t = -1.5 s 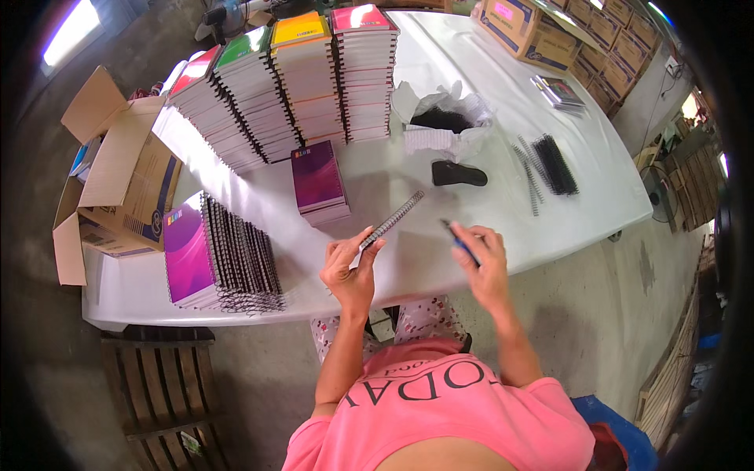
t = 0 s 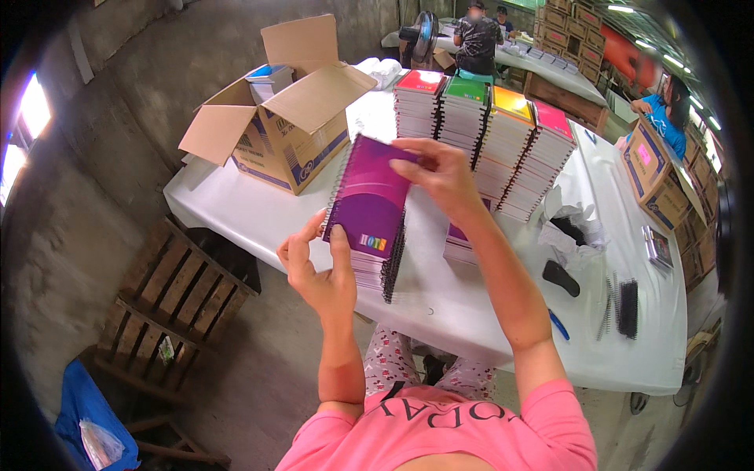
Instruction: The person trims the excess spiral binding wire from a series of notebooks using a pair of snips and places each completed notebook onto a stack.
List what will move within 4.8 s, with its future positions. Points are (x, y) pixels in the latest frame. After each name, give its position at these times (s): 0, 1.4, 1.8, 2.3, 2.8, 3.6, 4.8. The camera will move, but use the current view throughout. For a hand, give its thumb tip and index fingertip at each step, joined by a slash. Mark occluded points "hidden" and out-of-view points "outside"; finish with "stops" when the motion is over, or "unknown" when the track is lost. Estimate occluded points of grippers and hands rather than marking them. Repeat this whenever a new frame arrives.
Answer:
purple notebook: (461, 228) (486, 218) (478, 299) (469, 300) (472, 300) (473, 301) (478, 304)
black spiral binding coil: hidden hidden hidden (604, 286) (545, 292) (516, 314) (522, 334)
left hand: (338, 232)/(323, 215) (482, 345)/(479, 311) (507, 319)/(499, 293) (501, 311)/(486, 299) (502, 314)/(489, 302) (503, 314)/(487, 301) (498, 319)/(481, 302)
right hand: (397, 168)/(395, 154) (499, 232)/(507, 233) (511, 323)/(516, 298) (605, 302)/(606, 299) (543, 312)/(545, 292) (516, 308)/(506, 306) (551, 296)/(549, 287)

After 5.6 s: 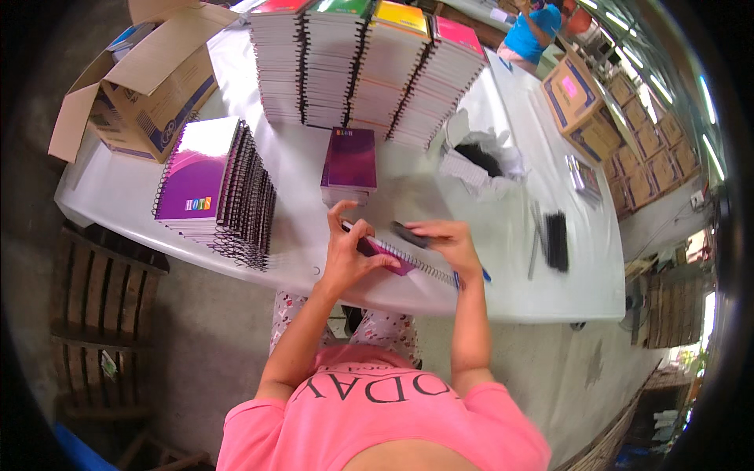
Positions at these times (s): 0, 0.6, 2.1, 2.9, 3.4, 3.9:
purple notebook: (381, 251) (384, 251) (372, 207) (385, 235) (195, 115) (203, 165)
blue-handled snips: (483, 273) (483, 273) (379, 282) (460, 279) stops
black rubber pad: (410, 235) (384, 225) (477, 218) stops
black spiral binding coil: (415, 261) (399, 252) (390, 206) (389, 209) (218, 66) (178, 167)
left hand: (393, 262)/(368, 237) (396, 262)/(352, 213) (355, 235)/(349, 210) (321, 263)/(292, 237) (139, 223)/(132, 191) (179, 206)/(165, 177)
right hand: (418, 248)/(410, 237) (405, 233)/(391, 220) (391, 289)/(378, 257) (421, 235)/(450, 183) (159, 123)/(114, 129) (223, 106)/(226, 87)

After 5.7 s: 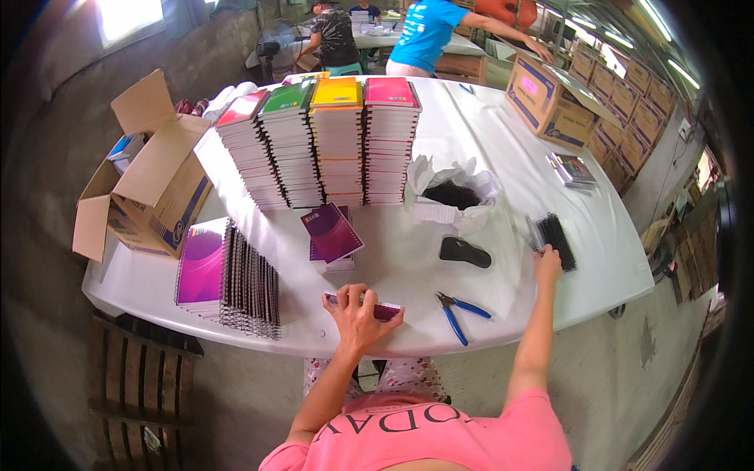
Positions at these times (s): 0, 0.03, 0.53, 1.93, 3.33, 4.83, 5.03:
purple notebook: (364, 306) (364, 307) (362, 305) (369, 308) (367, 312) (383, 309) (385, 309)
black rubber pad: (464, 252) (464, 252) (464, 252) (464, 252) (407, 315) (361, 288) (364, 291)
black spiral binding coil: (534, 237) (527, 237) (525, 230) (423, 322) (426, 332) (385, 305) (392, 306)
left hand: (399, 310)/(374, 302) (399, 310)/(374, 302) (398, 309)/(374, 303) (395, 315)/(371, 304) (395, 319)/(366, 305) (392, 322)/(345, 279) (392, 317)/(348, 281)
right hand: (536, 257)/(545, 250) (537, 258)/(544, 248) (530, 253)/(520, 231) (431, 291)/(424, 283) (415, 302)/(401, 293) (383, 297)/(363, 286) (396, 291)/(374, 280)

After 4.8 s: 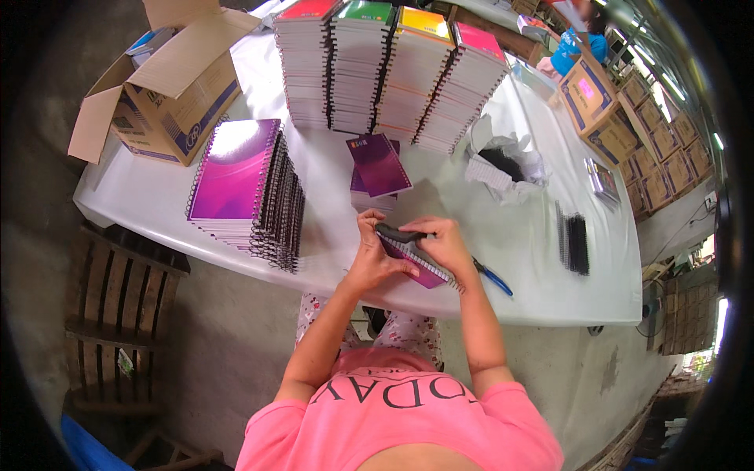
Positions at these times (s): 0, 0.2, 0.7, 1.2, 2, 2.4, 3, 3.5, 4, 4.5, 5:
purple notebook: (412, 260) (415, 261) (417, 248) (415, 234) (410, 234) (419, 285) (228, 173) (227, 169) stops
purple notebook: (378, 164) (378, 164) (378, 164) (378, 164) (378, 164) (378, 164) (378, 164) (378, 164) (378, 164) (386, 166) (402, 270)
blue-handled snips: (490, 276) (490, 276) (477, 281) (430, 272) (458, 269) (495, 272) stops
black rubber pad: (399, 233) (402, 237) (495, 229) stops
black spiral binding coil: (419, 258) (425, 260) (423, 240) (421, 231) (420, 218) (419, 265) (198, 171) (198, 161) (194, 164) (194, 164) hidden
left hand: (419, 277)/(379, 219) (419, 271)/(381, 222) (406, 246)/(394, 233) (399, 245)/(394, 226) (371, 230)/(366, 208) (346, 289)/(330, 252) (197, 202)/(189, 183) (181, 209)/(197, 169) (147, 267)/(145, 214) (393, 339)/(391, 326) (432, 284)/(411, 263)
right hand: (416, 248)/(399, 231) (430, 245)/(412, 228) (473, 294)/(491, 272) (421, 289)/(426, 259) (447, 287)/(458, 260) (456, 292)/(466, 250) (259, 127)/(255, 104) (245, 126)/(249, 106) (329, 121)/(352, 95) (404, 184)/(415, 178) (471, 277)/(479, 243)

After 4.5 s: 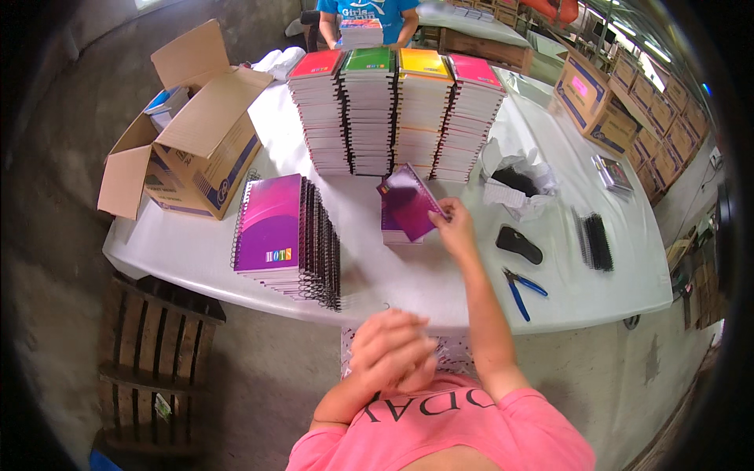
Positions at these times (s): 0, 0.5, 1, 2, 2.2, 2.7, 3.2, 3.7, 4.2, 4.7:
purple notebook: (411, 203) (438, 296) (436, 293) (438, 285) (439, 286) (441, 287) (440, 290) (440, 291) (443, 289) (447, 293)
black rubber pad: (518, 244) (518, 244) (518, 244) (518, 244) (518, 244) (518, 244) (518, 244) (519, 244) (487, 291) (504, 295)
black spiral binding coil: hidden hidden (568, 217) (490, 280) (495, 285) (488, 294) (487, 298) (499, 308) (496, 317) (487, 312)
left hand: (439, 355)/(436, 343) (467, 305)/(446, 288) (465, 300)/(447, 290) (471, 293)/(459, 284) (471, 294)/(459, 285) (473, 296)/(459, 282) (469, 301)/(455, 283) (471, 305)/(456, 290) (461, 305)/(446, 294) (463, 302)/(444, 285)
right hand: (430, 217)/(439, 210) (502, 293)/(506, 259) (567, 234)/(572, 219) (496, 290)/(488, 272) (495, 291)/(490, 279) (485, 298)/(482, 286) (490, 289)/(487, 282) (528, 259)/(520, 244) (489, 296)/(480, 288) (486, 290)/(478, 280)

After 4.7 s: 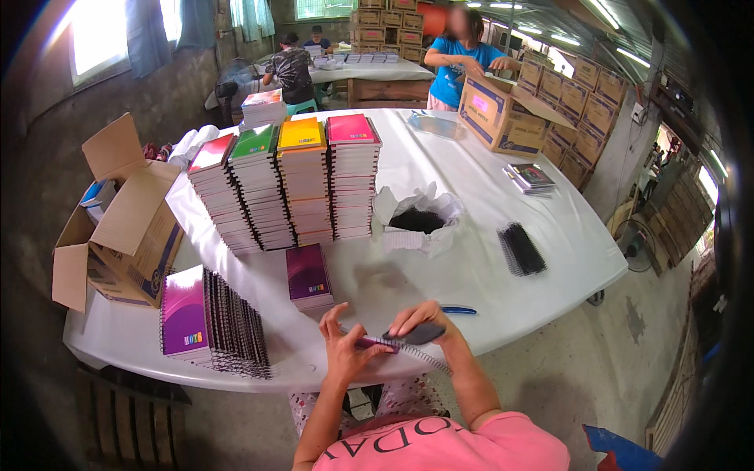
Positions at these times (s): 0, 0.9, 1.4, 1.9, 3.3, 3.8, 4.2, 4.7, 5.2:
purple notebook: (368, 344) (374, 336) (371, 339) (354, 318) (309, 371) (162, 301) (173, 316) (178, 315) (182, 310)
blue-handled snips: (455, 311) (455, 311) (455, 311) (440, 317) (427, 328) stops
black rubber pad: (415, 334) (360, 320) (387, 289) (430, 283) stops
black spiral binding coil: (412, 351) (382, 333) (376, 334) (354, 314) (303, 371) (194, 306) (164, 290) (198, 311) (206, 305)
left hand: (386, 348)/(362, 337) (386, 344)/(340, 317) (377, 338)/(343, 318) (353, 328)/(342, 317) (312, 377)/(276, 373) (166, 333)/(155, 318) (177, 323)/(163, 309) (169, 330)/(172, 310) (171, 444)/(137, 400)
right hand: (404, 331)/(391, 325) (387, 325)/(369, 320) (418, 297)/(402, 286) (440, 329)/(445, 307) (396, 361)/(425, 269) (183, 274)/(183, 226) (197, 260)/(204, 241) (196, 261)/(196, 251) (308, 255)/(333, 233)

